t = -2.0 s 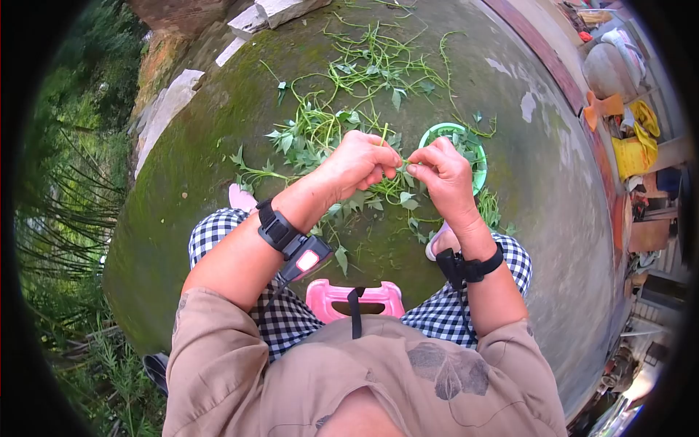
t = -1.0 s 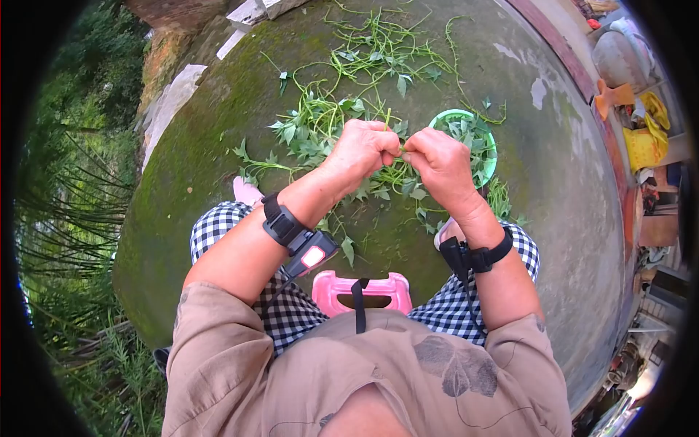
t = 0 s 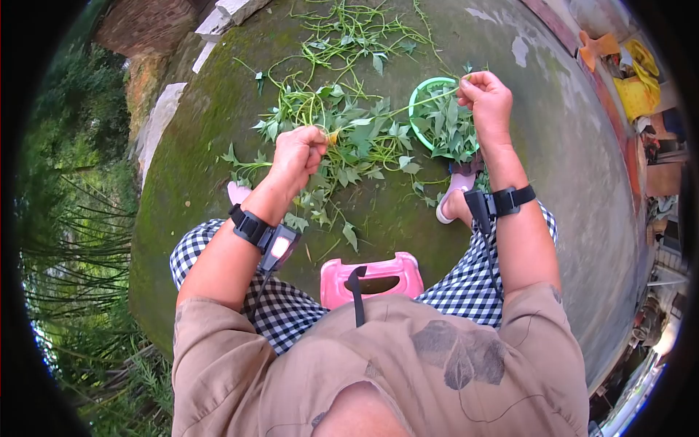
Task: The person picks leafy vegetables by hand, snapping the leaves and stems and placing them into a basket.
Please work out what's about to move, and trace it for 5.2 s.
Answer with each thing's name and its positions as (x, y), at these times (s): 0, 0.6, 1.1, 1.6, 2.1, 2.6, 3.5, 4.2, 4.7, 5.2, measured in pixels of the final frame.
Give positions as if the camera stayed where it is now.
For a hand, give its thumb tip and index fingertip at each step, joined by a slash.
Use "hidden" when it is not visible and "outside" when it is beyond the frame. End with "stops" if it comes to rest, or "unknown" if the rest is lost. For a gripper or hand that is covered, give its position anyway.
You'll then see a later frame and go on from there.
bunch of leafy green stems: (317, 153) (351, 220) (346, 230) (349, 251) (350, 257) (340, 254) (353, 250) (351, 260) (344, 257) (347, 267)
single green leaf stalk: (410, 107) (466, 123) (476, 148) (461, 179) (437, 239) (408, 259) (374, 246) (380, 238) (464, 150) hidden
left hand: (320, 138)/(321, 141) (353, 229)/(361, 212) (346, 242)/(351, 236) (361, 256)/(359, 251) (357, 267)/(364, 248) (362, 253)/(360, 241) (373, 249)/(371, 249) (373, 246)/(371, 248) (360, 238)/(359, 240) (362, 245)/(362, 243)
right hand: (462, 81)/(462, 82) (515, 92)/(515, 95) (510, 118)/(512, 121) (478, 150)/(481, 150) (459, 211)/(462, 212) (432, 230)/(433, 229) (385, 240)/(382, 234) (395, 223)/(393, 221) (487, 131)/(486, 124) (374, 241)/(365, 230)

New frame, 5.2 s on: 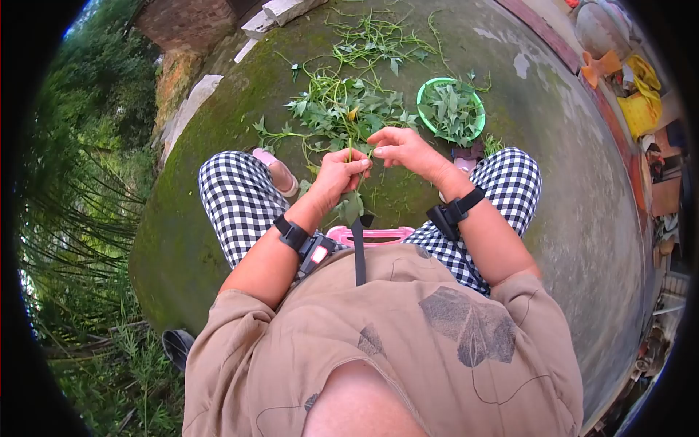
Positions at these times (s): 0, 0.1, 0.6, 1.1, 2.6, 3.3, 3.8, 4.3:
bunch of leafy green stems: (352, 184) (352, 183) (353, 186) (357, 184) (347, 190) (324, 182) (325, 190) (346, 203)
left hand: (367, 161)/(367, 163) (369, 162)/(369, 163) (364, 165)/(362, 166) (362, 164)/(358, 164) (332, 149)/(336, 151) (302, 142)/(306, 142) (316, 147)/(316, 146) (348, 164)/(348, 163)
right hand: (377, 150)/(371, 146) (374, 154)/(370, 152) (368, 158)/(372, 156) (368, 168)/(372, 166) (380, 172)/(375, 169) (412, 187)/(414, 187) (422, 192)/(426, 188) (383, 185)/(381, 181)

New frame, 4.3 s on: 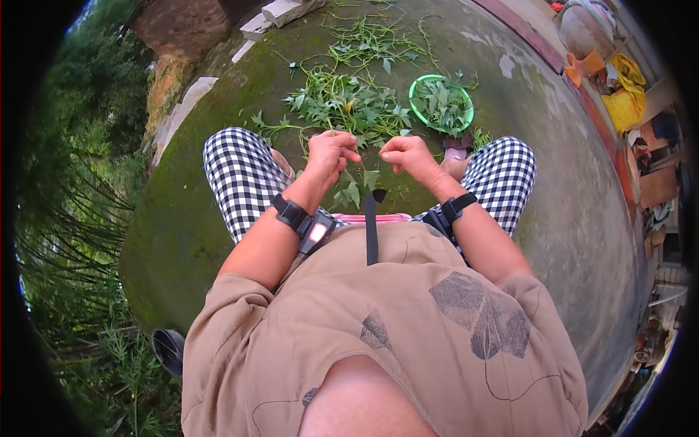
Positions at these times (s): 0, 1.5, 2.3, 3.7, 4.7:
bunch of leafy green stems: (349, 175) (352, 168) (367, 161) (350, 157) (353, 126)
left hand: (352, 136)/(351, 137) (349, 138)/(351, 144) (368, 134)/(377, 142) (361, 151)/(364, 147) (346, 86)/(364, 90)
right hand: (385, 158)/(383, 155) (395, 110)/(396, 110) (383, 136)/(380, 133) (446, 79)/(448, 81) (383, 89)/(379, 94)

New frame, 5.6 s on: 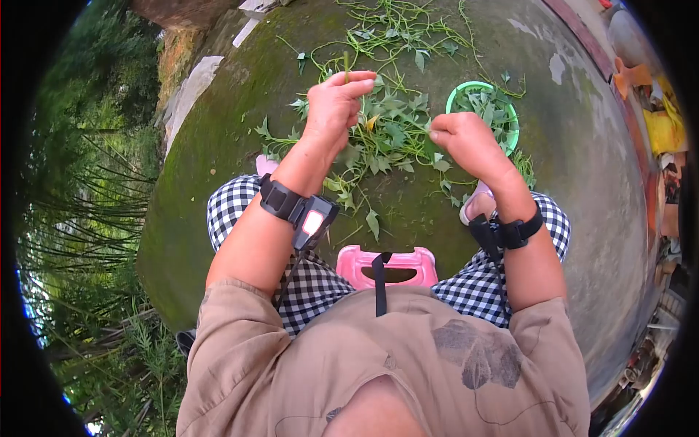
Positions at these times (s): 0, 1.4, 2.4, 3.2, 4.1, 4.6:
bunch of leafy green stems: (349, 104) (388, 129) (408, 136) (409, 145) (398, 178) (406, 195)
left hand: (369, 83)/(374, 78) (392, 117)/(392, 120) (411, 137)/(412, 140) (404, 146)/(402, 151) (406, 140)/(408, 148) (414, 203)/(420, 199)
right hand: (434, 135)/(436, 133) (407, 127)/(411, 125) (428, 143)/(432, 138) (447, 125)/(447, 124) (422, 169)/(425, 171) (499, 132)/(508, 128)

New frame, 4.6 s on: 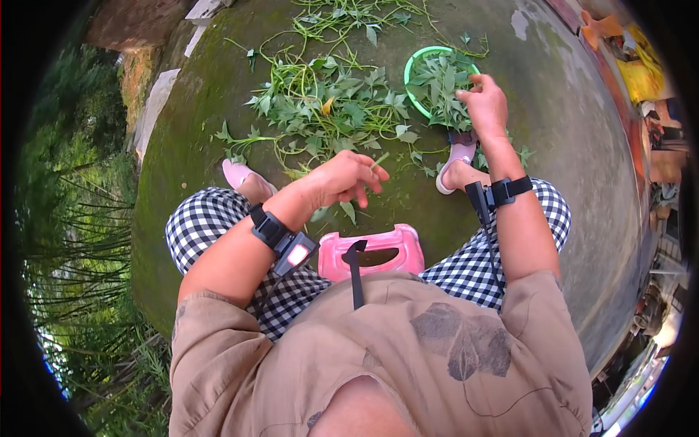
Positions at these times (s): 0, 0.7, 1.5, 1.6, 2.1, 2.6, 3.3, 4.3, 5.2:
bunch of leafy green stems: (366, 175) (348, 122) (339, 102) (339, 104) (325, 93) (339, 183) (363, 101) (349, 107) (358, 114)
left hand: (375, 182)/(383, 176) (348, 114)/(351, 104) (335, 95)/(334, 102) (334, 92)/(334, 100) (313, 94)/(313, 101) (335, 196)/(342, 191) (358, 112)/(349, 110) (349, 111)/(342, 111) (354, 111)/(351, 113)
right hand: (461, 91)/(471, 86) (365, 107)/(369, 102) (349, 99)/(353, 96) (347, 101)/(350, 98) (395, 43)/(395, 46) (457, 39)/(454, 41) (382, 66)/(379, 58) (425, 48)/(423, 49) (373, 106)/(356, 82)

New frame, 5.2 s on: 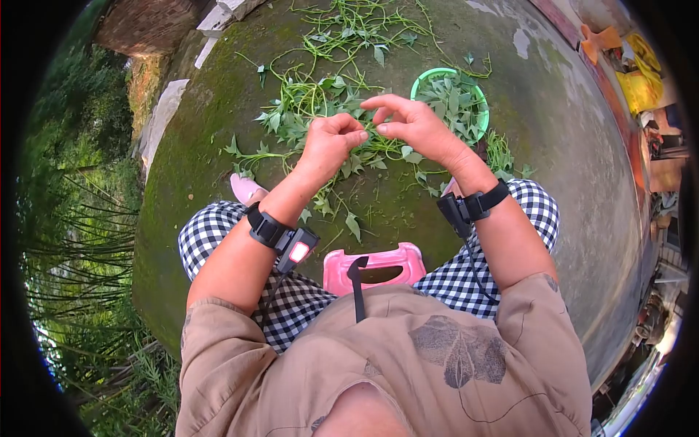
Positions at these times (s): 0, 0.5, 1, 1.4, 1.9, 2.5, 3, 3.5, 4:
bunch of leafy green stems: (368, 137) (366, 143) (353, 130) (348, 134) (362, 148) (453, 115) hidden hidden hidden
left hand: (364, 134)/(361, 136) (366, 130)/(364, 133) (327, 106)/(328, 106) (324, 110)/(324, 108) (337, 122)/(339, 120) (331, 107)/(340, 109) (308, 119)/(318, 121) (271, 65)/(301, 87) (259, 61)/(278, 72)
right hand: (382, 130)/(367, 107) (376, 130)/(380, 128) (390, 167)/(393, 161) (406, 214)/(398, 203) (391, 165)/(390, 146) (453, 110)/(462, 108) (443, 142)/(446, 141) (443, 130)/(449, 128) (426, 62)/(427, 60)

